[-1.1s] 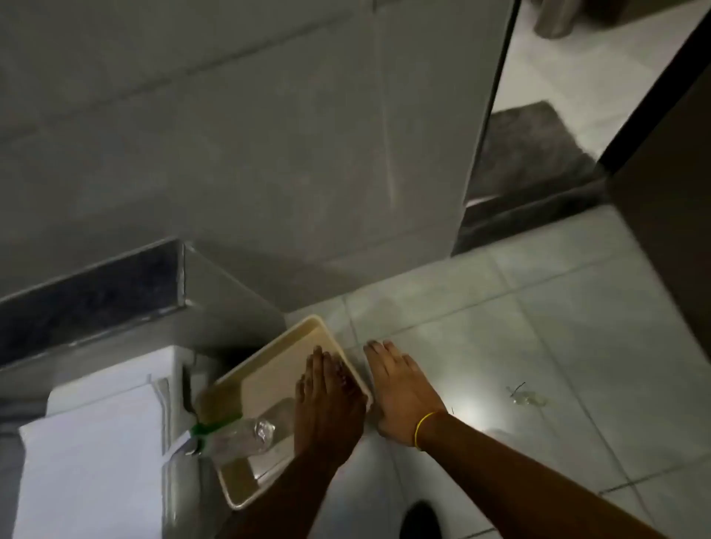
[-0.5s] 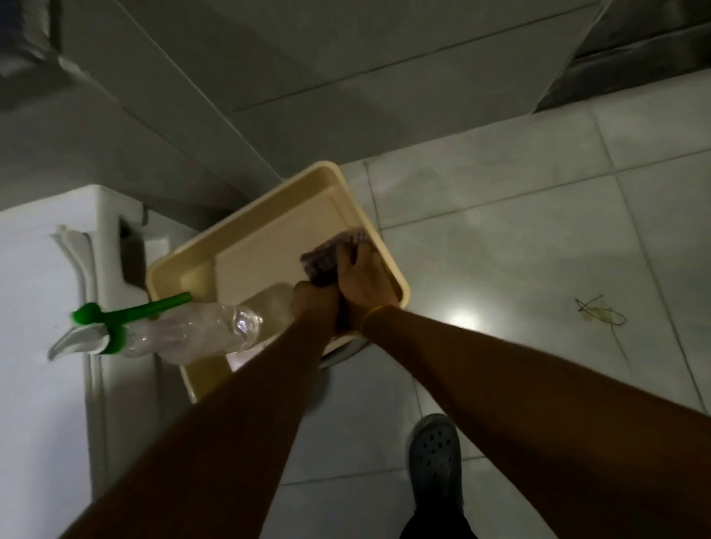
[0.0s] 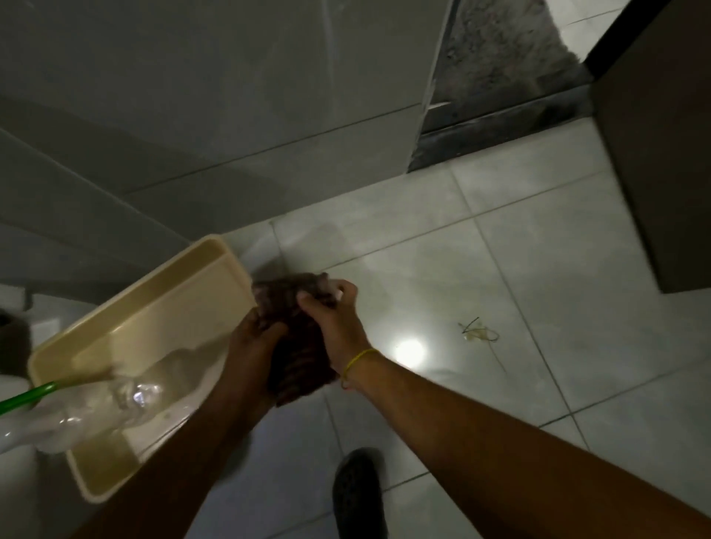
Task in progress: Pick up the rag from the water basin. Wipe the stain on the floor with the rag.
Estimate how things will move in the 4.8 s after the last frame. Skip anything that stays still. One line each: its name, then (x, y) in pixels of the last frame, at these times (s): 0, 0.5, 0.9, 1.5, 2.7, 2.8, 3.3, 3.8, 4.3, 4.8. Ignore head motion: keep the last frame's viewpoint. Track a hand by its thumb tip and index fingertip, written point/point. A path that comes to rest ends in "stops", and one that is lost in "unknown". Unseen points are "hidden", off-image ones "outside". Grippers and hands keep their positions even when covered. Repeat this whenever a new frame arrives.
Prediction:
dark red checked rag: (298, 333) (509, 422) (496, 421) (491, 382) (456, 349) (457, 372) (471, 329) (517, 352) (492, 411) (461, 354)
left hand: (302, 332)/(312, 309) (501, 427)/(500, 415) (421, 373)/(411, 349) (421, 372)/(405, 343) (422, 375)/(405, 343) (422, 376)/(405, 344) (423, 377)/(406, 344) (424, 378)/(407, 344) stops
right hand: (306, 301)/(330, 290) (516, 425)/(535, 397) (474, 424)/(495, 403) (468, 391)/(486, 365) (441, 356)/(457, 332) (445, 388)/(460, 360) (456, 339)/(474, 315) (494, 347)/(519, 332) (476, 425)/(490, 394) (449, 371)/(461, 341)

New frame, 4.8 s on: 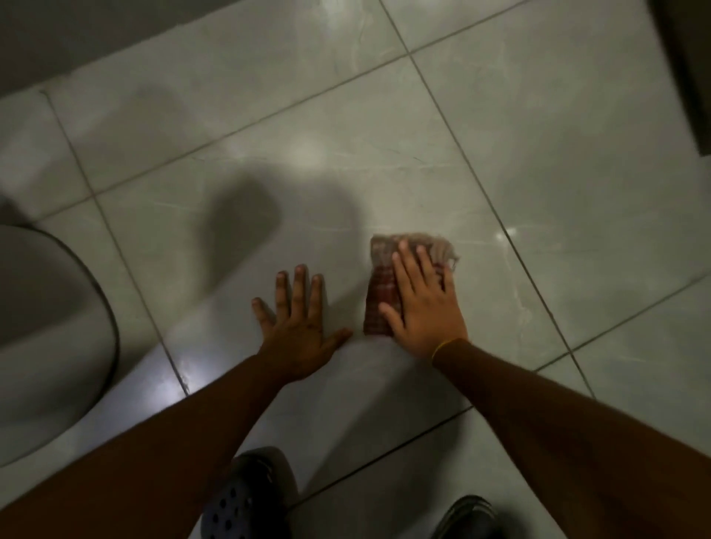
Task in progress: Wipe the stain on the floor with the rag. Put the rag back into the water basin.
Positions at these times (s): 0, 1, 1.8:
dark red checked rag: (404, 281) (382, 307) outside
left hand: (351, 328)/(315, 277) (380, 245)/(374, 262) outside
right hand: (387, 310)/(403, 261) (403, 281)/(392, 270) outside

